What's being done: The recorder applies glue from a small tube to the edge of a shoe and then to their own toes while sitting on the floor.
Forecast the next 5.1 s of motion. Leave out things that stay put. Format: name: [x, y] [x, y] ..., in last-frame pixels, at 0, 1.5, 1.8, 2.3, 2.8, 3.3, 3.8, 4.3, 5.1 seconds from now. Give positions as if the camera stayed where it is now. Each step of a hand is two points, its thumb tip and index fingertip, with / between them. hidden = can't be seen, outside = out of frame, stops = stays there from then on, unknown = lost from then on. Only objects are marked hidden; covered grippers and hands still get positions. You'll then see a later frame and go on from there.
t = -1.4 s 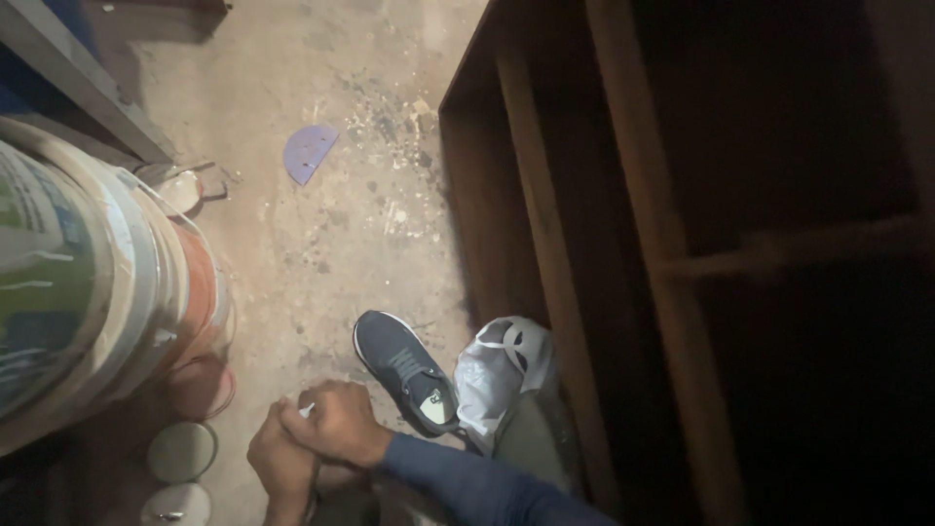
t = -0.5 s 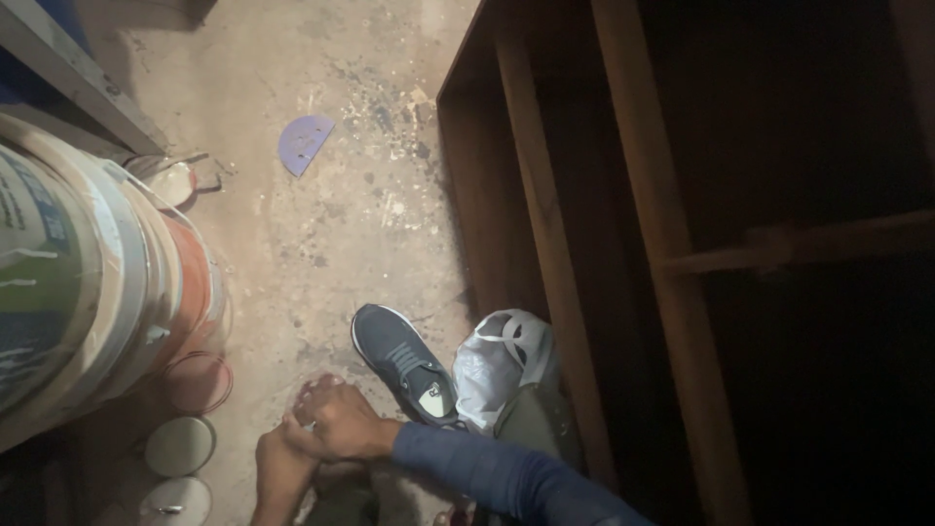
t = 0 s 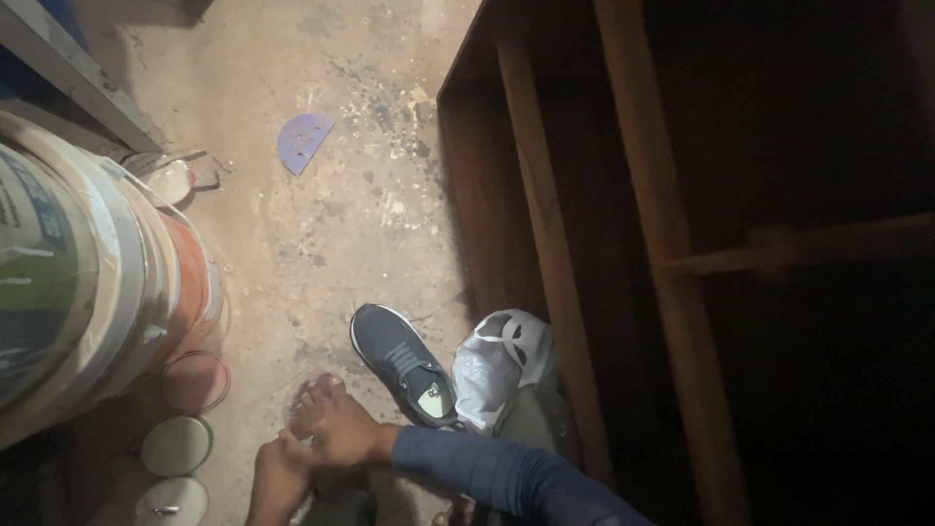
small glue tube: hidden [307, 419] [285, 412] [292, 386] [300, 379] [296, 377] [287, 378] [287, 374] [298, 389]
left hand: [306, 446]/[295, 446] [315, 423]/[318, 393] [306, 402]/[299, 409] [308, 388]/[302, 380] [314, 391]/[304, 375] [306, 388]/[296, 381] [292, 388]/[287, 377] [296, 386]/[290, 373] [303, 399]/[292, 374]
right hand: [288, 442]/[304, 433] [292, 433]/[312, 422] [302, 444]/[313, 424] [319, 446]/[339, 438] [323, 441]/[325, 430] [332, 408]/[335, 413] [327, 412]/[331, 417] [327, 414]/[329, 417] [324, 406]/[317, 385]

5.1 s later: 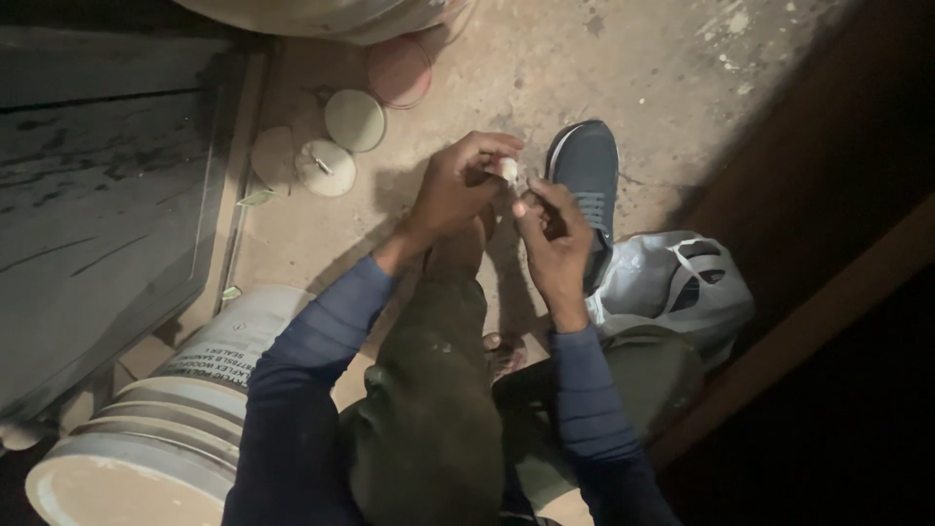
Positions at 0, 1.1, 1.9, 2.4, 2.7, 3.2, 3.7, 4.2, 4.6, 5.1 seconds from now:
small glue tube: [504, 169] [532, 168] [523, 183] [514, 186] [526, 196] [519, 195] [525, 189] [539, 174] [481, 158] [473, 154]
left hand: [500, 182]/[511, 150] [516, 180]/[515, 144] [514, 163]/[503, 170] [508, 157]/[481, 181] [518, 181]/[508, 179] [516, 191]/[518, 179] [517, 181]/[520, 177] [507, 183]/[508, 164] [494, 175]/[495, 154] [477, 165]/[483, 153]
right hand: [519, 208]/[528, 182] [569, 190]/[558, 189] [548, 189]/[542, 190] [535, 192]/[532, 185] [520, 203]/[527, 185] [509, 210]/[522, 189] [513, 203]/[526, 177] [524, 193]/[521, 181] [479, 184]/[469, 177] [470, 173]/[470, 180]

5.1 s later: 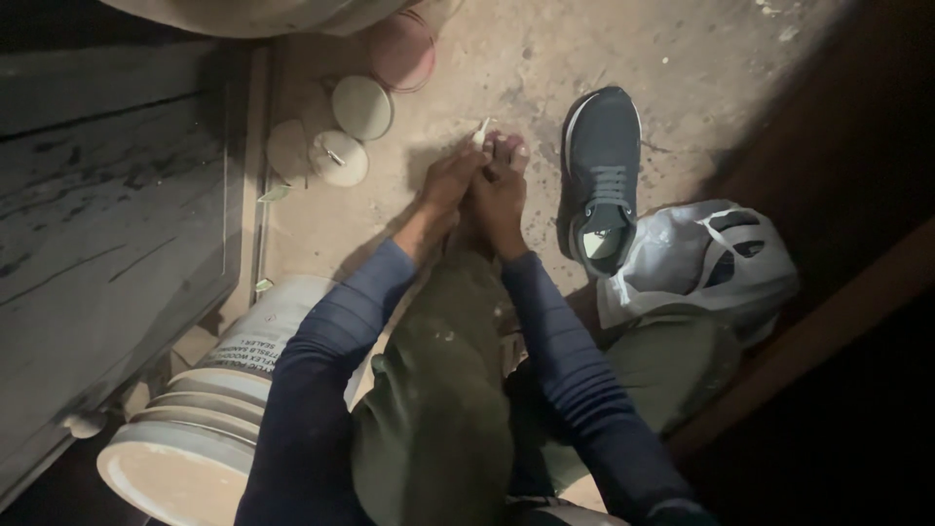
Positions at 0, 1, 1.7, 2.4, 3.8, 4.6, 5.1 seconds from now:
small glue tube: [478, 143] [469, 141] [450, 150] [439, 156] [461, 194] [552, 267] [560, 225]
dark sneaker with white sole: [603, 178] [603, 178] [603, 178] [603, 178] [603, 178] [585, 203] [615, 229]
white plastic bag: [698, 264] [698, 264] [698, 264] [698, 264] [698, 264] [694, 318] [664, 316]
left hand: [482, 154]/[488, 141] [466, 147]/[484, 146] [446, 159]/[455, 151] [443, 167]/[449, 162] [495, 195]/[493, 188] [566, 283]/[545, 281] [549, 218]/[548, 208]
right hand: [475, 163]/[476, 171] [464, 163]/[470, 160] [459, 163]/[460, 166] [449, 172]/[461, 163] [492, 275]/[505, 251] [720, 279]/[739, 275] [703, 298]/[723, 280]

